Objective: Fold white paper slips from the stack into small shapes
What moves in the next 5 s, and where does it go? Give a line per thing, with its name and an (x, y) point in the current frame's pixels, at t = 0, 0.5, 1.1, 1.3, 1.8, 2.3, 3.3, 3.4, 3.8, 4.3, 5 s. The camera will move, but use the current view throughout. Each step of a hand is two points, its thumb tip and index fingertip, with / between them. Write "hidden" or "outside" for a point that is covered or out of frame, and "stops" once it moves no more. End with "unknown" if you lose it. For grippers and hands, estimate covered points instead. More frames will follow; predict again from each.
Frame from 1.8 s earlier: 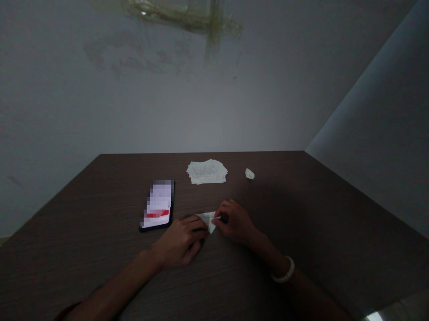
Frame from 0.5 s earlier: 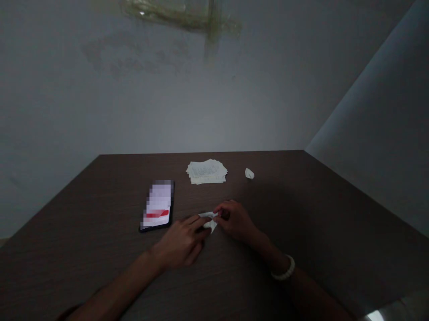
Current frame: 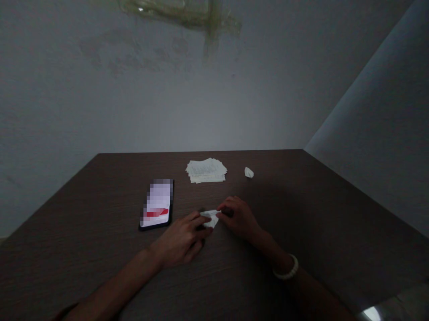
left hand: (200, 241)/(215, 234) (201, 241)/(214, 234) (201, 241)/(214, 237) (202, 240)/(214, 237) (201, 241)/(213, 239) (200, 241)/(213, 239) (205, 223)/(205, 225) (205, 223)/(205, 226) (203, 221)/(205, 224) (202, 221)/(206, 215) (204, 222)/(207, 221)
right hand: (219, 215)/(218, 213) (226, 234)/(214, 233) (223, 233)/(214, 231) (221, 225)/(220, 228) (225, 220)/(225, 221) (226, 227)/(217, 227) (217, 222)/(212, 222) (217, 223)/(211, 224) (211, 225)/(212, 222) (210, 226)/(212, 213) (211, 226)/(214, 219)

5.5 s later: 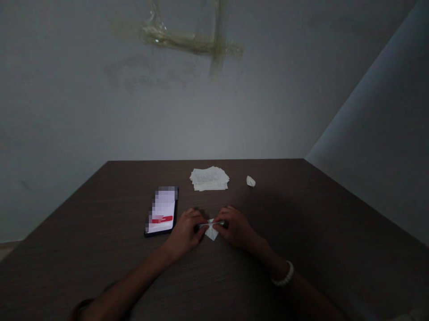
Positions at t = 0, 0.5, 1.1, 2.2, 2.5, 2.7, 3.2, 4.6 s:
left hand: (207, 227)/(209, 229) (206, 226)/(210, 228) (207, 224)/(209, 226) (203, 233)/(210, 232) (205, 236)/(212, 231) (205, 237)/(214, 229) (204, 238)/(213, 227) (201, 234)/(200, 234)
right hand: (215, 226)/(214, 225) (216, 225)/(215, 226) (214, 224)/(214, 222) (224, 230)/(214, 228) (215, 228)/(216, 230) (215, 228)/(215, 227) (223, 226)/(224, 228) (224, 227)/(214, 225)

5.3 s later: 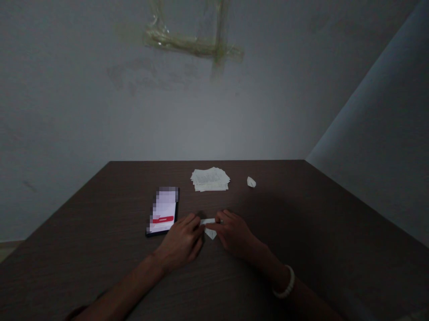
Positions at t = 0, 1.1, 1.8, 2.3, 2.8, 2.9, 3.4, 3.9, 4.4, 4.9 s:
left hand: (201, 236)/(203, 235) (202, 230)/(201, 232) (203, 232)/(208, 222) (203, 232)/(210, 223) (202, 224)/(203, 228) (201, 225)/(204, 227) (202, 232)/(201, 239) (201, 232)/(199, 238) (207, 227)/(205, 233) (206, 224)/(204, 230)
right hand: (219, 229)/(206, 228) (219, 233)/(220, 225) (217, 234)/(219, 228) (217, 234)/(215, 223) (219, 224)/(218, 223) (221, 222)/(217, 222) (218, 232)/(218, 234) (220, 231)/(220, 231) (220, 226)/(221, 228) (216, 224)/(217, 224)

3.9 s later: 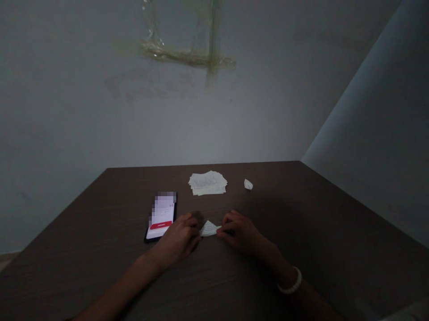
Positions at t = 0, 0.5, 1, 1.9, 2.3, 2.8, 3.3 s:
left hand: (199, 236)/(198, 242) (205, 231)/(204, 237) (205, 228)/(203, 234) (204, 228)/(204, 231) (205, 226)/(203, 230) (203, 227)/(204, 230) (200, 235)/(208, 237)
right hand: (219, 234)/(219, 234) (218, 229)/(219, 231) (214, 227)/(216, 227) (213, 228)/(212, 226) (213, 228)/(213, 226) (219, 232)/(209, 235) (218, 234)/(210, 236)

